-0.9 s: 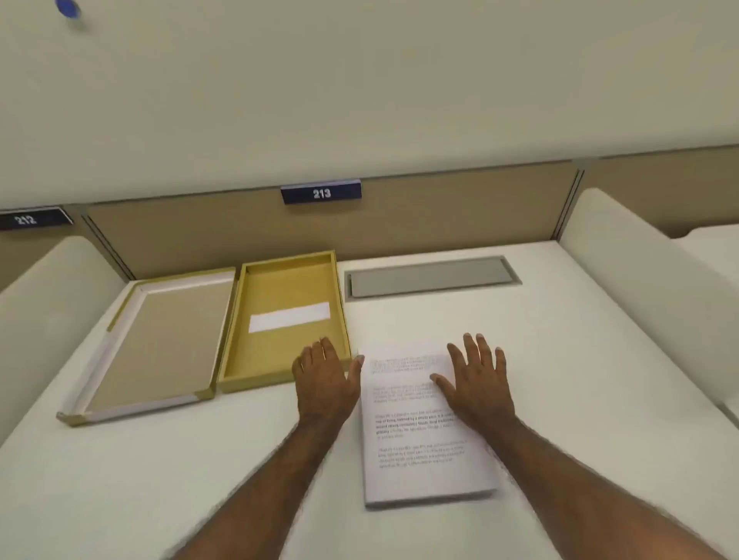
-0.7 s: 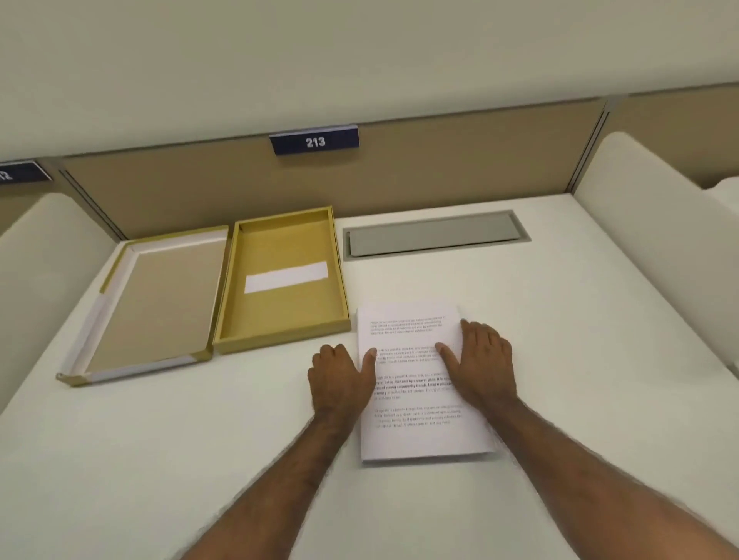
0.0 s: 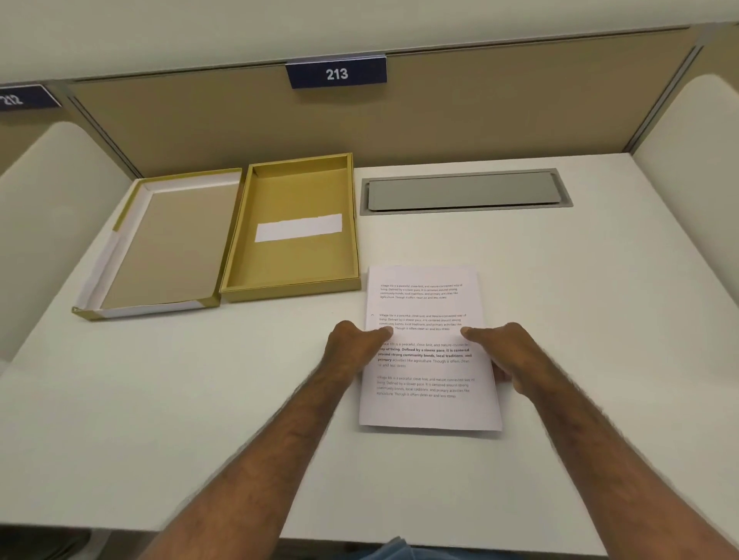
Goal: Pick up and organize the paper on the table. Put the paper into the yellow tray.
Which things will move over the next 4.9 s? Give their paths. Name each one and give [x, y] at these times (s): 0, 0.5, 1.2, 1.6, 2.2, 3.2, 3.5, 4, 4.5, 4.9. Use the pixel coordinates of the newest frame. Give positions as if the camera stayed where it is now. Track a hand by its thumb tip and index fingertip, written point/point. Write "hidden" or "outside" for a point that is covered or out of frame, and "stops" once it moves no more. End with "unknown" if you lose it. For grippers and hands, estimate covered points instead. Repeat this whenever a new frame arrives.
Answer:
stack of printed white paper: [427, 344] [425, 343] [431, 336] [444, 270] [439, 293] [447, 309] [444, 308] [403, 280] [301, 229] [292, 214]
left hand: [389, 330]/[369, 344] [378, 325]/[373, 337] [382, 315]/[383, 333] [378, 256]/[380, 246] [393, 296]/[376, 260] [396, 331]/[391, 290] [394, 340]/[390, 311] [350, 333]/[349, 312] [267, 262]/[274, 256] [262, 238]/[263, 243]
right hand: [462, 331]/[470, 343] [459, 319]/[455, 336] [469, 327]/[459, 313] [497, 281]/[489, 259] [486, 299]/[488, 271] [495, 335]/[491, 307] [495, 349]/[488, 330] [451, 327]/[444, 310] [344, 247]/[342, 249] [326, 227]/[333, 233]

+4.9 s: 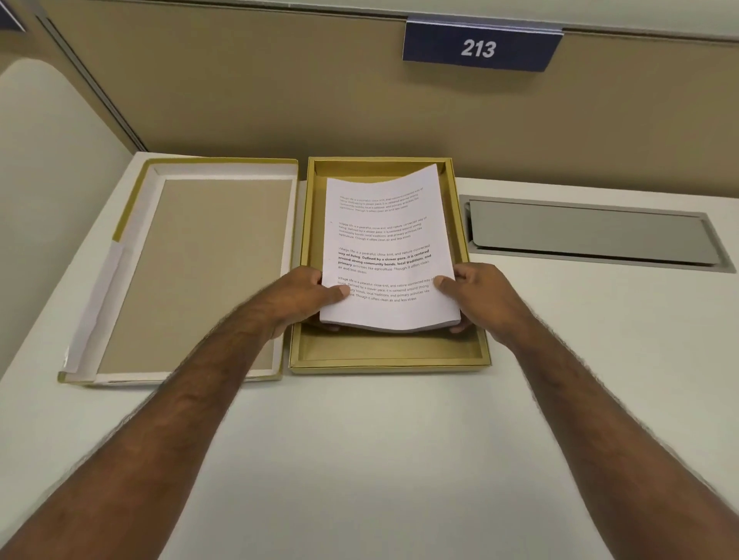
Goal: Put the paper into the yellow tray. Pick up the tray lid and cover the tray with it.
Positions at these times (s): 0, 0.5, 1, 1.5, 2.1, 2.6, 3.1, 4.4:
yellow tray lid with white lining: [194, 266] [194, 266] [194, 266] [194, 266] [194, 266] [201, 271] [175, 235] [384, 240]
left hand: [349, 287]/[344, 289] [353, 314]/[325, 296] [311, 312]/[288, 294] [301, 314]/[286, 300] [128, 366]/[163, 416] [157, 391]/[162, 407] [163, 361]/[86, 348] [285, 326]/[288, 308]
right hand: [439, 279]/[439, 282] [433, 281]/[452, 286] [465, 309]/[484, 299] [468, 330]/[478, 321] [341, 310]/[356, 289] [42, 398]/[114, 353] [2, 308]/outside [462, 311]/[476, 309]

